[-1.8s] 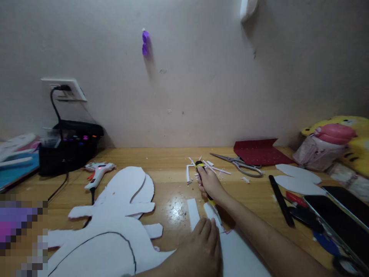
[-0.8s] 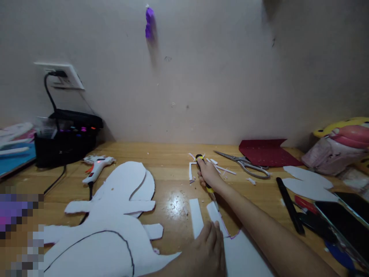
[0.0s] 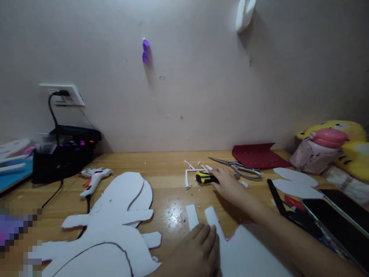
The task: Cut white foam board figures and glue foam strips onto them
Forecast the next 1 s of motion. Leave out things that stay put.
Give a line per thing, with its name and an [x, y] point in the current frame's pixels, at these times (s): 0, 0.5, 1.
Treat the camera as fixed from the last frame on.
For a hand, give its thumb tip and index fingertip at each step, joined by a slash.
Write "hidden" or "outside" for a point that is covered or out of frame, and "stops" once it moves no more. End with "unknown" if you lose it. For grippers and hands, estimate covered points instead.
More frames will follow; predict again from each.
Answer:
large white foam figure with purple-traced edge: [226, 262] [226, 267] [218, 263]
white rectangular foam strip: [213, 219] [215, 227] [212, 223]
left hand: [222, 264]/[219, 237] [221, 256]/[217, 212] [209, 213]/[209, 204]
right hand: [213, 185]/[206, 177] [212, 211]/[210, 208] [219, 199]/[218, 197]

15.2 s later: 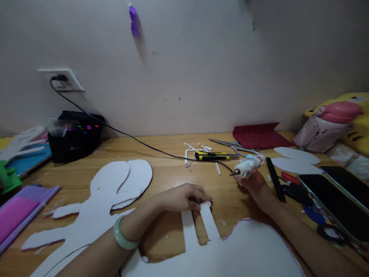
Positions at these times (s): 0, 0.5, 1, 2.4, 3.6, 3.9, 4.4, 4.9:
white hot glue gun: [248, 166] [252, 155] hidden [202, 167] stops
large white foam figure with purple-traced edge: [205, 262] [205, 262] [205, 262] outside outside outside outside outside
white rectangular foam strip: [209, 222] [211, 220] [171, 241] outside outside outside [224, 274] [215, 256]
left hand: [201, 211]/[214, 210] [201, 208]/[212, 204] [175, 218]/[162, 228] outside outside outside outside outside
right hand: [231, 175]/[239, 172] [236, 162]/[243, 162] unknown

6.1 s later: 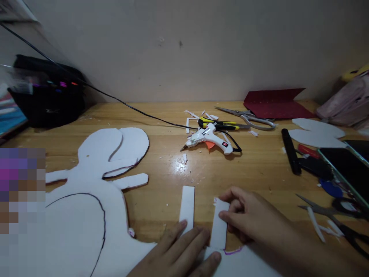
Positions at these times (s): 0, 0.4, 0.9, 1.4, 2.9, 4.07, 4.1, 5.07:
white hot glue gun: [207, 137] [207, 137] [207, 137] [207, 137] [207, 137] [205, 138] [205, 138] [239, 163]
large white foam figure with purple-traced edge: [196, 268] outside outside outside [200, 231] [202, 230] [202, 230] [207, 230]
white rectangular foam strip: [220, 224] [220, 218] [218, 205] [216, 216] [216, 194] stops
left hand: [194, 275]/[219, 258] outside/[221, 249] outside/[224, 244] outside [209, 230]/[221, 223] [214, 238]/[219, 225] [214, 237]/[219, 224] [204, 228]/[211, 213]
right hand: [219, 215]/[216, 205] [218, 207]/[215, 200] [215, 195]/[213, 185] [213, 215]/[212, 201] [222, 197]/[208, 184] [213, 143]/[212, 137] [211, 144]/[210, 137] [241, 169]/[242, 160]

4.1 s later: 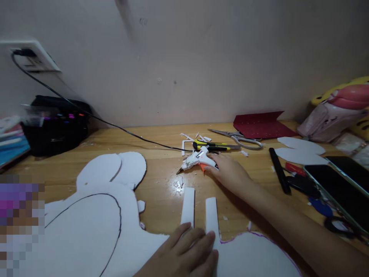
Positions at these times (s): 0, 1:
white hot glue gun: [199, 159] [232, 184]
left hand: [211, 269]/[215, 253] [201, 259]/[207, 241]
right hand: [205, 166]/[204, 159] [234, 190]/[234, 181]

